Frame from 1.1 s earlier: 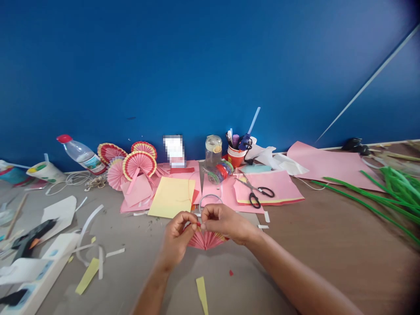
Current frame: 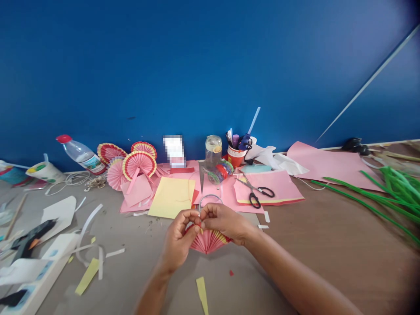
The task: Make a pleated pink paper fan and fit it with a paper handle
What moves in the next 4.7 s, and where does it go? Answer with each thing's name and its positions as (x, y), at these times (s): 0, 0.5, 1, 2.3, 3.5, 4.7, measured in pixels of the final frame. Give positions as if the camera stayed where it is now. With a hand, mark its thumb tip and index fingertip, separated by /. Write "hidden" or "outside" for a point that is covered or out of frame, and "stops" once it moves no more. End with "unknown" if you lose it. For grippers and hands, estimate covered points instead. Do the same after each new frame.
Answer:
left hand: (199, 224)/(199, 217) (197, 225)/(198, 229) (198, 224)/(196, 227) (196, 222)/(200, 214) (197, 222)/(195, 222) (202, 224)/(201, 220)
right hand: (201, 227)/(202, 220) (204, 228)/(197, 213) (206, 224)/(200, 212) (204, 220)/(200, 210) (205, 222)/(200, 211) (201, 226)/(199, 215)

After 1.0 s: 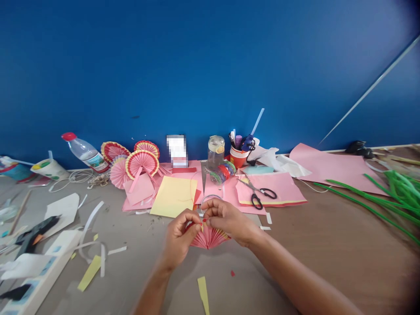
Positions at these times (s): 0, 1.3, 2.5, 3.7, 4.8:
pleated pink fan with red and yellow rim: (208, 235) (207, 234) (208, 236) (211, 239) (205, 212)
left hand: (200, 223)/(199, 226) (198, 222)/(203, 214) (200, 221)/(198, 221) (204, 224)/(204, 220) (206, 219)/(209, 217)
right hand: (209, 224)/(203, 211) (206, 220)/(203, 209) (207, 221)/(203, 210) (204, 225)/(202, 215) (212, 200)/(216, 202)

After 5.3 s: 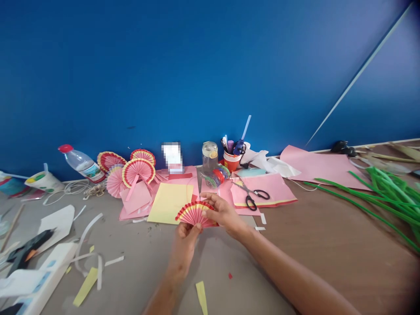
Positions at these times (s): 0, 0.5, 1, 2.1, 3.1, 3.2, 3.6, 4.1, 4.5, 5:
pleated pink fan with red and yellow rim: (197, 214) (198, 217) (188, 217) (197, 223) (197, 201) (197, 200) (190, 203) (194, 202) (193, 205) (201, 219)
left hand: (201, 221)/(200, 223) (208, 226)/(206, 224) unknown
right hand: (202, 211)/(201, 196) (202, 210)/(205, 205) (200, 214)/(201, 220) (207, 210)/(208, 214) (211, 195)/(210, 195) (212, 195)/(210, 194) (203, 205)/(203, 201) (206, 202)/(206, 198) (204, 204)/(204, 204) (209, 215)/(202, 203)

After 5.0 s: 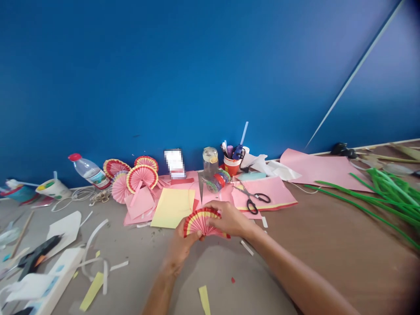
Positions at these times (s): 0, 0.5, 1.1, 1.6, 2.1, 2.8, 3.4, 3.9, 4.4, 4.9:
pleated pink fan with red and yellow rim: (203, 222) (199, 212) (198, 210) (200, 207) (207, 208) (207, 215) (208, 221) (205, 219) (206, 219) (201, 219)
left hand: (202, 227)/(200, 219) (199, 221)/(197, 221) (197, 220)/(199, 220) (212, 227)/(205, 218) (203, 227)/(203, 223) (204, 228)/(207, 229) (210, 233)/(210, 231) (198, 228)/(194, 210) (196, 227)/(198, 225) (192, 227)/(193, 226)
right hand: (210, 219)/(204, 207) (209, 206)/(213, 207) (210, 204)/(212, 206) (211, 207)/(213, 207) (215, 203)/(214, 200) (216, 205)/(214, 203) (215, 209)/(213, 207) (215, 212)/(211, 210) (212, 213)/(211, 211) (211, 204)/(206, 205)

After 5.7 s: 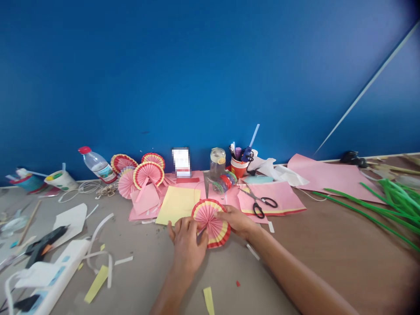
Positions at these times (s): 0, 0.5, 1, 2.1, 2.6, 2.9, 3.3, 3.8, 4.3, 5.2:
pleated pink fan with red and yellow rim: (211, 222) (211, 233) (193, 236) stops
yellow paper sheet: (177, 204) (177, 204) hidden (156, 226) (151, 227) stops
folded pink paper strip: hidden hidden hidden hidden (170, 210) (171, 221) (170, 219) (217, 249) (216, 257) (224, 260)
folded pink paper strip: hidden hidden hidden hidden hidden hidden hidden (234, 252) (228, 246) (248, 269)
left hand: (202, 230)/(201, 230) (193, 221)/(190, 213) (181, 224)/(183, 221) (135, 225)/(131, 215) (172, 210)/(174, 208) (173, 213)/(172, 215) (173, 212)/(177, 219) (226, 246)/(223, 251) (223, 273)/(221, 260) (228, 283)/(221, 261)
right hand: (213, 213)/(209, 215) (209, 222)/(203, 219) unknown

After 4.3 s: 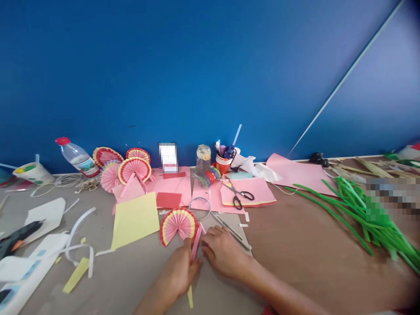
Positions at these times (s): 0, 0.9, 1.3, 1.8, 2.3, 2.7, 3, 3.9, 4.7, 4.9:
folded pink paper strip: (196, 244) (202, 246) (199, 253) (197, 253) (196, 266) stops
folded pink paper strip: (203, 230) (214, 245) stops
left hand: (201, 257)/(200, 247) (204, 265)/(200, 247) (197, 261)/(197, 260) (196, 268)/(196, 263) unknown
right hand: (206, 246)/(205, 246) (207, 222)/(209, 226) (199, 223)/(207, 229) (201, 226)/(205, 232) (194, 235)/(195, 238) (229, 197)/(225, 199) (231, 194)/(228, 195) (220, 207)/(217, 210) (213, 225)/(209, 230) (208, 225)/(201, 222)

